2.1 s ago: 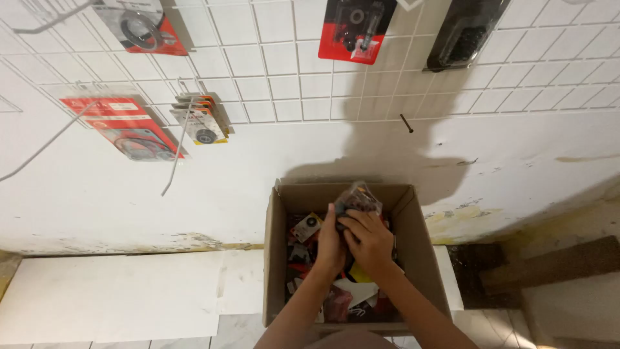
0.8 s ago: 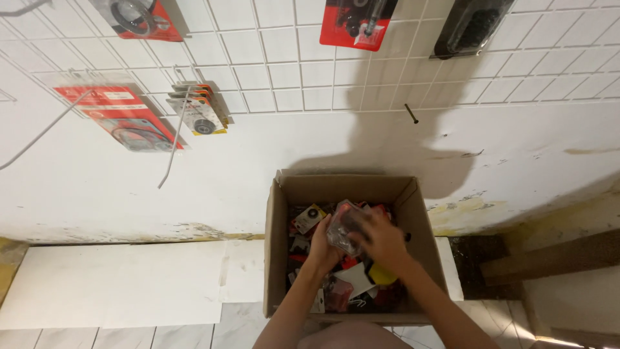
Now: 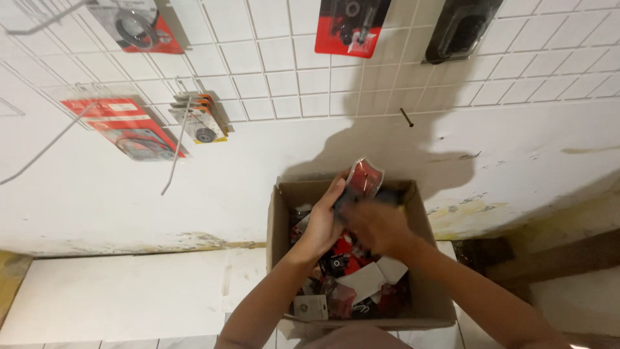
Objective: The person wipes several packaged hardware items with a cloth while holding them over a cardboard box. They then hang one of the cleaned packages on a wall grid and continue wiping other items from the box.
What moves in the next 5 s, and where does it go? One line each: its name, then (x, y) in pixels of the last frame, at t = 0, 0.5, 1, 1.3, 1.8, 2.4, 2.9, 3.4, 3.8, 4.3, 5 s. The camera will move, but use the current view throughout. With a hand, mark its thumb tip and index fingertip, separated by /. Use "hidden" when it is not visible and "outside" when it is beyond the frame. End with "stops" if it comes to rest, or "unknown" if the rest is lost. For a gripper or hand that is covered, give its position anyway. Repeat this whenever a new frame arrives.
red and clear plastic hardware package: (360, 186) (349, 200) (349, 187) (348, 193) (347, 181) (340, 176) (339, 174) (352, 179) (365, 183) (355, 188) (355, 192)
grey and yellow cloth: (355, 203) (365, 179) (393, 185) (375, 172) (355, 202) (364, 185) (359, 190) (368, 195) (367, 188) (374, 160) (371, 161)
left hand: (341, 180)/(354, 167) (346, 182)/(348, 165) (336, 174)/(346, 162) (337, 173)/(352, 163) (324, 168)/(342, 161) (317, 163)/(337, 158) (312, 173)/(326, 163) (324, 178)/(342, 167) (342, 179)/(349, 168) (337, 174)/(351, 160) (342, 173)/(351, 164)
right hand: (355, 218)/(349, 210) (363, 195)/(353, 183) (355, 206)/(346, 192) (367, 188)/(358, 176) (359, 225)/(350, 216) (361, 197)/(356, 191) (358, 204)/(358, 196) (373, 205)/(367, 202) (371, 204)/(361, 192) (378, 168)/(369, 162) (369, 170)/(359, 164)

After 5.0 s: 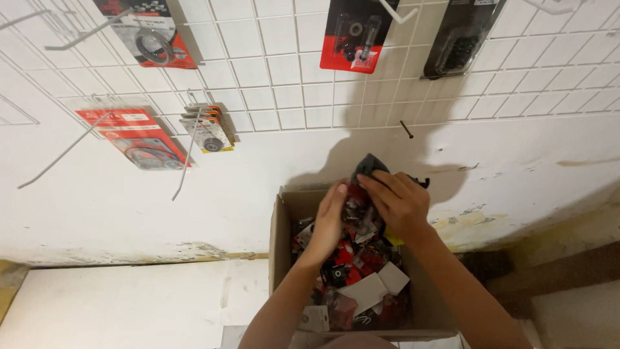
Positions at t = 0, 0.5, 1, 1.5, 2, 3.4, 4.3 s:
red and clear plastic hardware package: (356, 202) (348, 196) (355, 203) (350, 201) (362, 200) (351, 193) (340, 217)
grey and yellow cloth: (372, 172) (378, 179) (376, 183) (368, 216) (388, 251) (367, 194) (378, 205)
left hand: (344, 183)/(352, 175) (334, 176)/(345, 171) (343, 184)/(354, 176) (334, 198)/(348, 186) (353, 224)/(342, 190) (343, 227)/(343, 203) (343, 226)/(341, 220)
right hand: (370, 181)/(360, 175) (377, 189)/(367, 183) (373, 179)/(376, 162) (363, 205)/(368, 197) (374, 224)/(379, 203) (361, 220)/(343, 209) (388, 186)/(398, 180)

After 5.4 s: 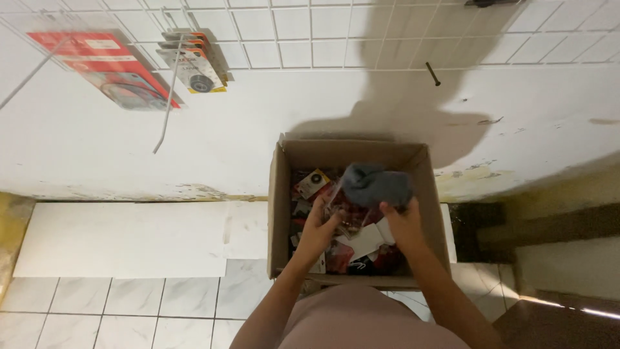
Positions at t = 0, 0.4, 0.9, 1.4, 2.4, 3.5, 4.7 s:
red and clear plastic hardware package: (339, 202) (340, 205) (345, 193) (359, 178) (364, 171) (358, 168) (344, 171)
grey and yellow cloth: (376, 186) (375, 203) (378, 190) (359, 196) (363, 190) (388, 166) (367, 153)
left hand: (343, 212)/(342, 199) (344, 221)/(342, 210) (352, 214)/(348, 193) (348, 211)/(339, 183) (354, 199)/(355, 180) (364, 187)/(363, 167) (365, 178)/(363, 152)
right hand: (385, 205)/(386, 199) (386, 212)/(380, 198) (387, 202)/(401, 168) (369, 206)/(358, 182) (385, 198)/(360, 183) (394, 174)/(384, 155) (378, 168)/(363, 143)

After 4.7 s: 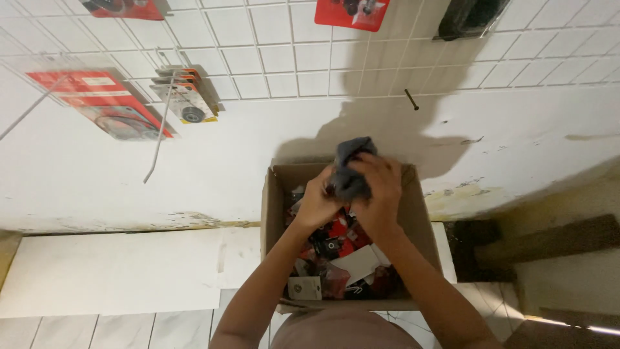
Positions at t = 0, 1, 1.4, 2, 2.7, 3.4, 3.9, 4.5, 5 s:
red and clear plastic hardware package: (332, 187) (319, 148) (324, 147) (327, 159) (324, 155) (329, 156) (340, 168) (340, 176) (361, 164)
grey and yellow cloth: (353, 169) (352, 163) (355, 165) (363, 162) (362, 168) (355, 182) (395, 173) (396, 162) (337, 182)
left hand: (353, 193)/(350, 169) (337, 167)/(326, 143) (337, 165)/(324, 141) (321, 158)/(317, 145) (320, 156)/(317, 150) (327, 161)/(322, 156) (335, 169)/(332, 157) (335, 189)/(334, 165) (332, 190)/(341, 172)
right hand: (365, 183)/(348, 159) (367, 181)/(356, 148) (372, 181)/(355, 149) (372, 173)/(353, 158) (368, 171)/(356, 164) (364, 198)/(344, 179) (388, 178)/(401, 169) (389, 173)/(399, 150) (338, 200)/(326, 178)

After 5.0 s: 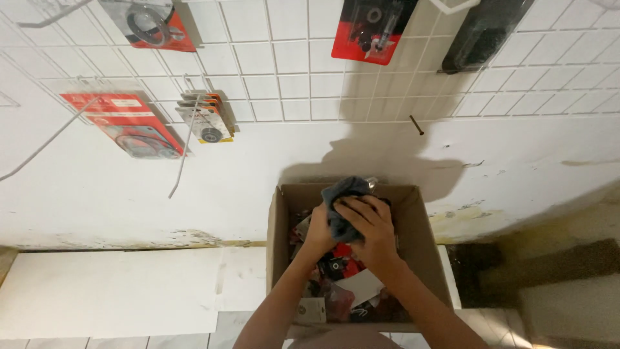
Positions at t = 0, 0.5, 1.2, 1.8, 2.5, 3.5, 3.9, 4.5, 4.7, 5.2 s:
red and clear plastic hardware package: (366, 189) (346, 193) (347, 183) (349, 187) (341, 171) (346, 172) (350, 177) (361, 177) (355, 182) (348, 189)
grey and yellow cloth: (345, 207) (377, 185) (380, 178) (378, 184) (354, 205) (358, 211) (377, 191) (359, 206) (374, 205) (396, 192)
left hand: (338, 214)/(347, 197) (340, 202)/(347, 184) (339, 196)/(344, 185) (351, 191)/(347, 195) (329, 184)/(323, 174) (328, 184)/(330, 177) (337, 181)/(338, 172) (331, 179)/(332, 178) (332, 190)/(348, 174) (319, 191)/(329, 179)
right hand: (345, 224)/(334, 203) (385, 194)/(375, 172) (388, 184)/(380, 168) (377, 191)/(368, 174) (361, 222)/(343, 202) (364, 230)/(344, 210) (381, 217)/(370, 191) (368, 225)/(350, 195) (384, 218)/(364, 194) (391, 191)/(399, 186)

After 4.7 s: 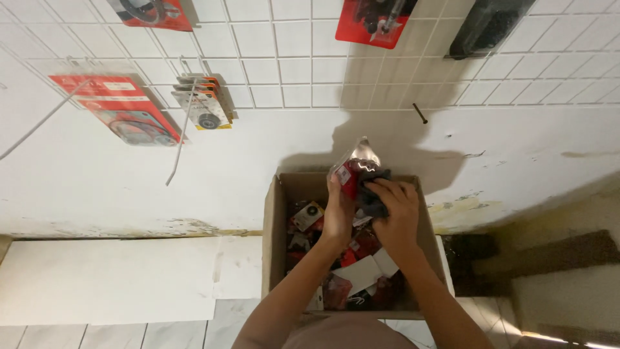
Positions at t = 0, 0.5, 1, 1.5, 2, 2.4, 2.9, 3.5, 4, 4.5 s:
red and clear plastic hardware package: (356, 170) (348, 177) (342, 188) (346, 185) (341, 190) (342, 198) (342, 196) (339, 204) (338, 203) (337, 198)
grey and yellow cloth: (374, 193) (396, 181) (359, 213) (343, 212) (348, 196) (351, 188) (342, 202) (355, 193) (349, 200) (347, 217)
left hand: (332, 178)/(348, 163) (319, 179)/(329, 167) (315, 172)/(342, 172) (324, 162)/(346, 166) (330, 173)/(346, 164) (329, 173)/(348, 175) (330, 173)/(354, 180) (354, 199)/(354, 171) (332, 185)/(347, 174) (321, 181)/(338, 175)
right hand: (384, 206)/(365, 182) (391, 180)/(400, 175) (347, 220)/(351, 203) (354, 232)/(331, 204) (360, 204)/(350, 181) (356, 195)/(348, 177) (336, 216)/(338, 191) (350, 208)/(354, 181) (345, 212)/(347, 189) (351, 230)/(344, 206)

